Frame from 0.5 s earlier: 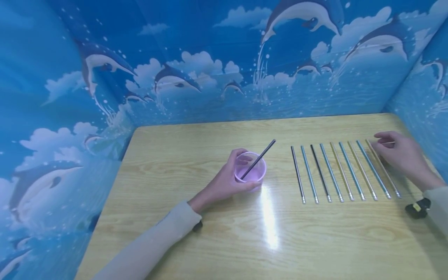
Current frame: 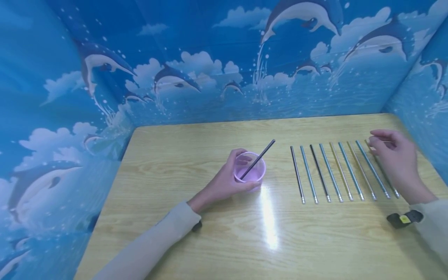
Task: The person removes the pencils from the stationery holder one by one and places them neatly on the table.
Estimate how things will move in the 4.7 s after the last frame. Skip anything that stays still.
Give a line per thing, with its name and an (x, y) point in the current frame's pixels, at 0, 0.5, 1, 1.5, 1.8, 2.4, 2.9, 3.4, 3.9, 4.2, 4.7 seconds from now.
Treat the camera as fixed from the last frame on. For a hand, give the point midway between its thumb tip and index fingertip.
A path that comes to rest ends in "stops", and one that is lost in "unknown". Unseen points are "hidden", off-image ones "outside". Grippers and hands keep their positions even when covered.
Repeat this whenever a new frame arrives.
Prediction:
dark patterned pencil: (259, 159) (259, 159) (259, 159) (259, 159) (258, 160) (268, 152) (293, 138) (330, 143) (365, 155) (383, 159) (397, 164)
right hand: (369, 135) (340, 132) (297, 139) (273, 146) (268, 145) (279, 139) (313, 118) (347, 116) (366, 119) (379, 124) (385, 132)

